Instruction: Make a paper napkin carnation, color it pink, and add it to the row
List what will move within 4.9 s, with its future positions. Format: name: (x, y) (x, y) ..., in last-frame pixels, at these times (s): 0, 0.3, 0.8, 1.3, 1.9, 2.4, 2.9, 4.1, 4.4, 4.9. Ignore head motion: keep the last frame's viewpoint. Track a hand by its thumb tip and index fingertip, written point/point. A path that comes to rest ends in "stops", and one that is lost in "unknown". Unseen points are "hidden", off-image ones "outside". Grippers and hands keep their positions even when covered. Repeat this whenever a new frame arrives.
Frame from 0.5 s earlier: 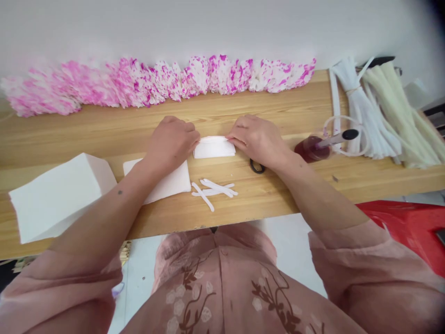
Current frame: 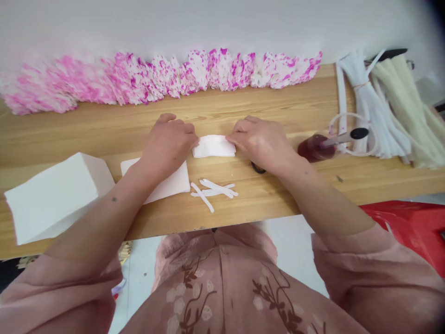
right hand: (232, 139)/(232, 146) (233, 139)/(233, 147) (231, 139)/(231, 145) (232, 137)/(229, 138) (233, 137)/(229, 138) (231, 137)/(228, 138) (230, 136)/(231, 141) (221, 140)/(220, 145) (224, 140)/(221, 144) (227, 140)/(223, 145)

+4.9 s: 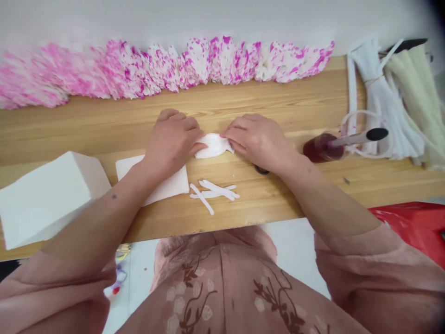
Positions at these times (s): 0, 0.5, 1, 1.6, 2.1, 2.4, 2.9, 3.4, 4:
right hand: (228, 138)/(224, 144) (229, 138)/(223, 142) (228, 137)/(224, 142) (229, 137)/(224, 140) (238, 136)/(236, 132) (238, 140)/(231, 140) (232, 141)/(221, 132) (230, 140)/(229, 142) (231, 139)/(233, 144)

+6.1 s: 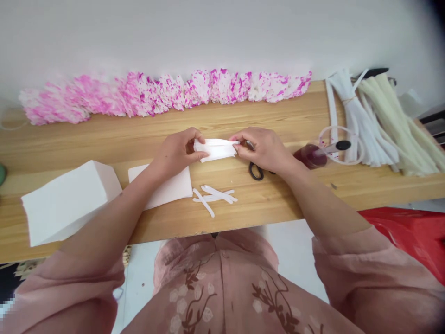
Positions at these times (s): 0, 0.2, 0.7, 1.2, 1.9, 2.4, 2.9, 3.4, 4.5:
left hand: (206, 153)/(202, 146) (205, 153)/(202, 148) (197, 149)/(199, 152) (199, 147)/(203, 147) (205, 150)/(199, 155) (203, 148)/(200, 156) (215, 151)/(209, 150) (210, 149)/(211, 149) (206, 149)/(209, 147)
right hand: (236, 147)/(230, 144) (236, 146)/(230, 145) (235, 149)/(227, 147) (233, 149)/(228, 150) (229, 148)/(230, 154) (229, 149)/(227, 149) (228, 149)/(228, 151) (222, 152)/(219, 148) (229, 150)/(226, 150)

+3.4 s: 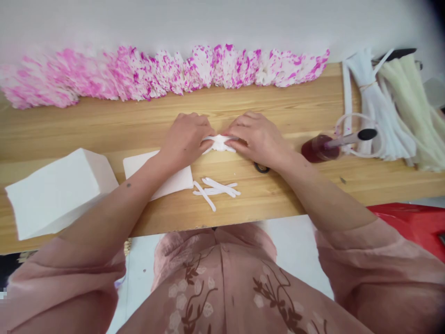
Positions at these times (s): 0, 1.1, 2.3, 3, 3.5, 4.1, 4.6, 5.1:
left hand: (212, 139)/(213, 138) (208, 138)/(211, 136) (205, 139)/(202, 143) (218, 139)/(214, 140) (211, 138)/(212, 140) (208, 135)/(209, 136) (208, 140)/(209, 141) (198, 143)/(201, 142)
right hand: (225, 142)/(221, 138) (232, 139)/(229, 140) (233, 138)/(235, 142) (236, 137)/(231, 138) (229, 138)/(223, 137) (232, 144)/(230, 128) (233, 140)/(227, 135) (229, 140)/(225, 142)

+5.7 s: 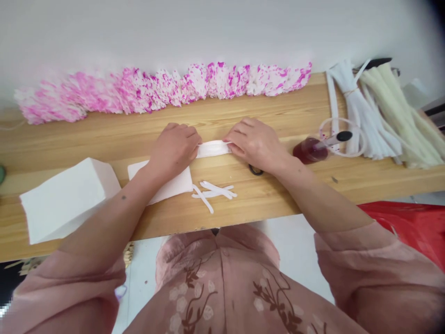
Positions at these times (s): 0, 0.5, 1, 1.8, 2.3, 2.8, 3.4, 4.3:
left hand: (194, 145)/(197, 149) (206, 147)/(204, 148) (207, 146)/(207, 146) (207, 145)/(207, 142) (205, 146)/(201, 149) (199, 146)/(196, 149) (198, 148)/(194, 156) (198, 150)/(196, 156)
right hand: (228, 143)/(224, 144) (226, 144)/(225, 146) (215, 146)/(213, 144) (214, 146)/(214, 143) (225, 146)/(224, 146) (226, 146)/(228, 146) (228, 148)/(231, 151) (228, 147)/(228, 150)

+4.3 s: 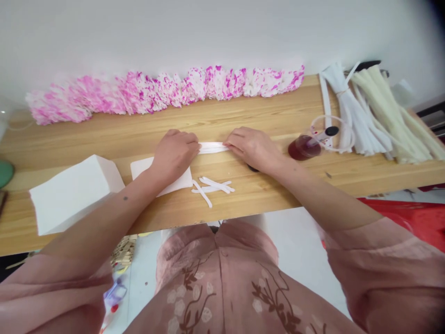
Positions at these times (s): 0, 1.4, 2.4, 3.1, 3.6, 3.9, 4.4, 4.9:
pleated white paper napkin: (213, 147) (215, 145) (218, 145) stops
left hand: (198, 148)/(196, 154) (201, 145)/(200, 148) (213, 144)/(210, 144) (209, 144)/(209, 146) (211, 145)/(209, 147) (212, 146)/(210, 146) stops
right hand: (227, 145)/(226, 148) (228, 143)/(225, 143) (227, 143)/(226, 145) (231, 142)/(225, 135) (232, 143)/(229, 145) (230, 141)/(228, 142) (232, 140)/(230, 140) (225, 146)/(220, 139)

